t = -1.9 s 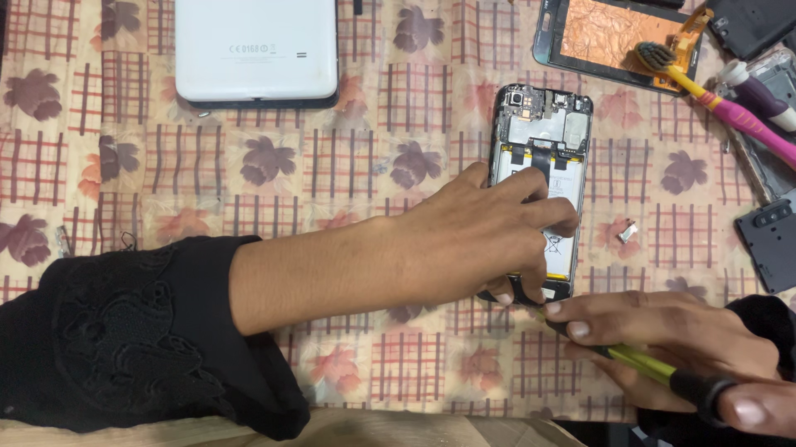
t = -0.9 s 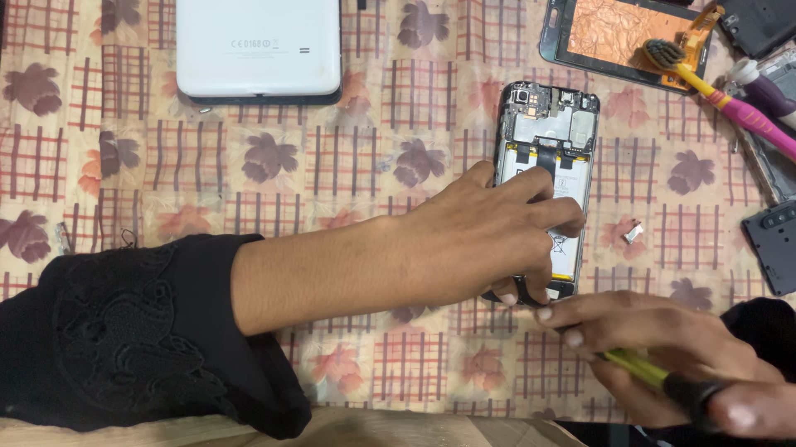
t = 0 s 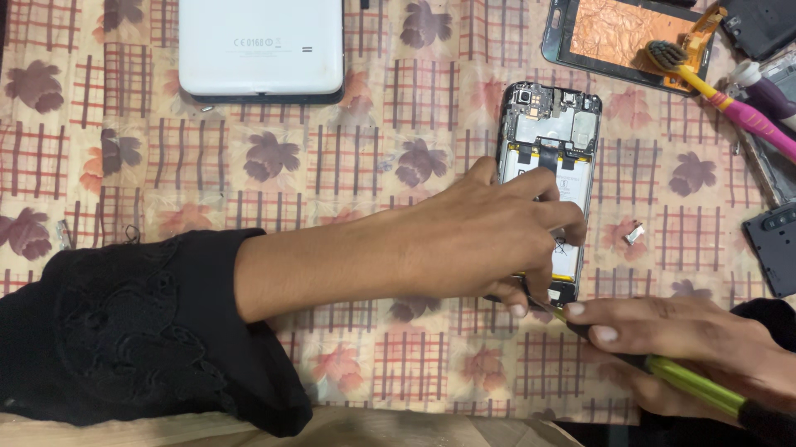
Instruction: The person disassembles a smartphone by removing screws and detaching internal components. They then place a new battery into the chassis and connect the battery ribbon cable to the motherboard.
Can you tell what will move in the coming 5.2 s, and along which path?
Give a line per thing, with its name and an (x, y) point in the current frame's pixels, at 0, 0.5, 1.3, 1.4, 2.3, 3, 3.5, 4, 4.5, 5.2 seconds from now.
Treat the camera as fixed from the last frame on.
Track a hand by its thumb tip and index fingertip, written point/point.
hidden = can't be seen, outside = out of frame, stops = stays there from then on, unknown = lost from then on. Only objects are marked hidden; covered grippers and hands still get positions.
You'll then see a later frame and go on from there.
green and black screwdriver: (665, 370) (666, 346) (651, 328) (655, 328) (627, 335) (620, 347) (632, 347) (635, 339) (638, 329) (637, 326)
left hand: (506, 311)/(545, 307) (482, 216)/(479, 221) (507, 259)/(512, 242) (508, 268)/(516, 242) (504, 290)/(562, 294) (497, 267)/(569, 289) (486, 262)/(565, 289) (477, 251)/(567, 287) (476, 250)/(561, 281) (491, 270)/(559, 281)
right hand: (608, 361)/(613, 331) (621, 355)/(615, 315) (631, 353)/(611, 308) (671, 360)/(616, 313) (613, 353)/(616, 303) (594, 371)/(650, 333) (606, 352)/(672, 358) (605, 354)/(624, 304) (614, 353)/(595, 307) (627, 354)/(602, 313)

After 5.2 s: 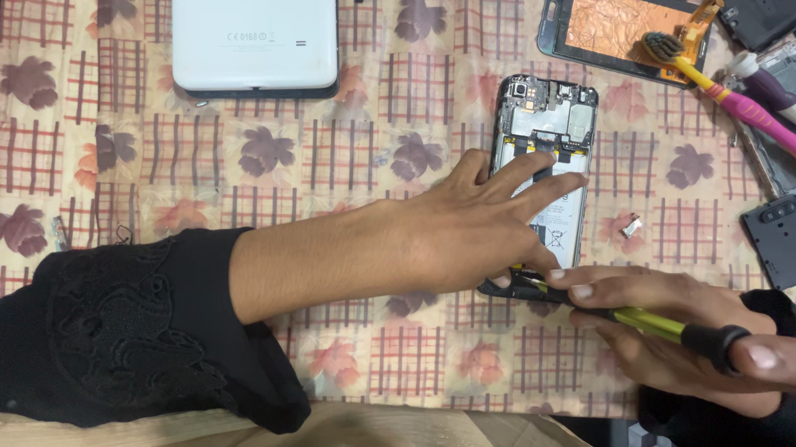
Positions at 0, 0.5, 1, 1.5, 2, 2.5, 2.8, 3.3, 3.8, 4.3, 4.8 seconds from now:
green and black screwdriver: (632, 318) (636, 319) (632, 319) (630, 309) (622, 321) (691, 362) (679, 378) (666, 375) (705, 307) (637, 191) (646, 215)
black plastic speaker cover: (522, 288) (522, 288) (522, 288) (522, 288) (522, 288) (522, 288) (537, 291) (562, 296) hidden hidden hidden
left hand: (488, 265)/(555, 275) (495, 271)/(556, 278) (487, 254)/(568, 277) (497, 268)/(567, 282) (495, 276)/(536, 273) (496, 289)/(552, 267) (495, 300)/(529, 268) (518, 320)/(538, 272) (412, 174)/(424, 173) (499, 217)/(539, 118) (496, 236)/(538, 127)
right hand: (622, 345)/(598, 306) (642, 339)/(602, 303) (614, 323)/(638, 298) (634, 330)/(622, 268) (685, 336)/(584, 300) (623, 361)/(640, 319) (656, 390)/(680, 369) (646, 384)/(682, 370) (636, 290)/(648, 244) (672, 188)/(619, 185) (663, 207)/(619, 205)

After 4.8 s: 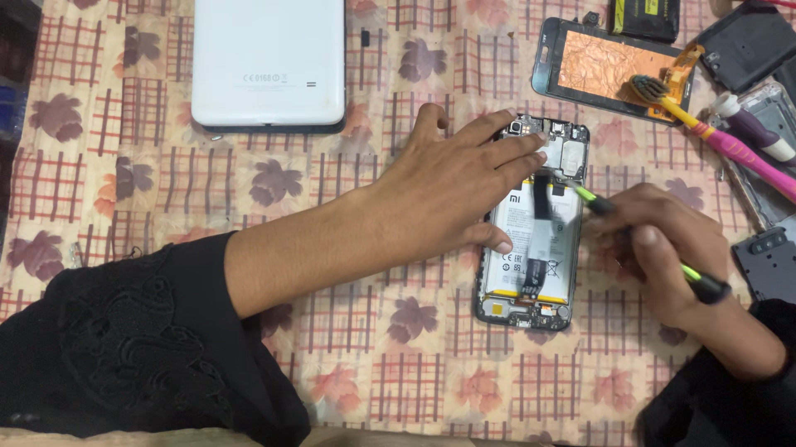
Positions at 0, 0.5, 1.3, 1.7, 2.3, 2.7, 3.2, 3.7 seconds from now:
green and black screwdriver: (634, 233) (650, 233) (658, 229) (701, 225) (654, 209) (635, 227) (611, 241) (629, 230)
white Mi phone battery: (531, 240) (531, 240) (534, 244) (546, 206) (368, 124) (356, 115) stops
phone motherboard: (550, 149) (550, 149) (550, 149) (550, 149) (550, 149) (550, 149) (550, 149) (549, 122)
left hand: (496, 255)/(531, 155) (493, 254)/(528, 154) (500, 255)/(529, 165) (544, 169)/(532, 161) (389, 78)/(397, 50) (503, 170)/(523, 89) (502, 178)/(520, 106) (515, 118)/(514, 97)
right hand: (649, 225)/(610, 226) (671, 219)/(631, 225) (678, 215)/(644, 226) (741, 224)/(699, 220) (631, 188)/(619, 190) (608, 206)/(599, 209) (590, 220)/(595, 220) (588, 221)/(606, 211)

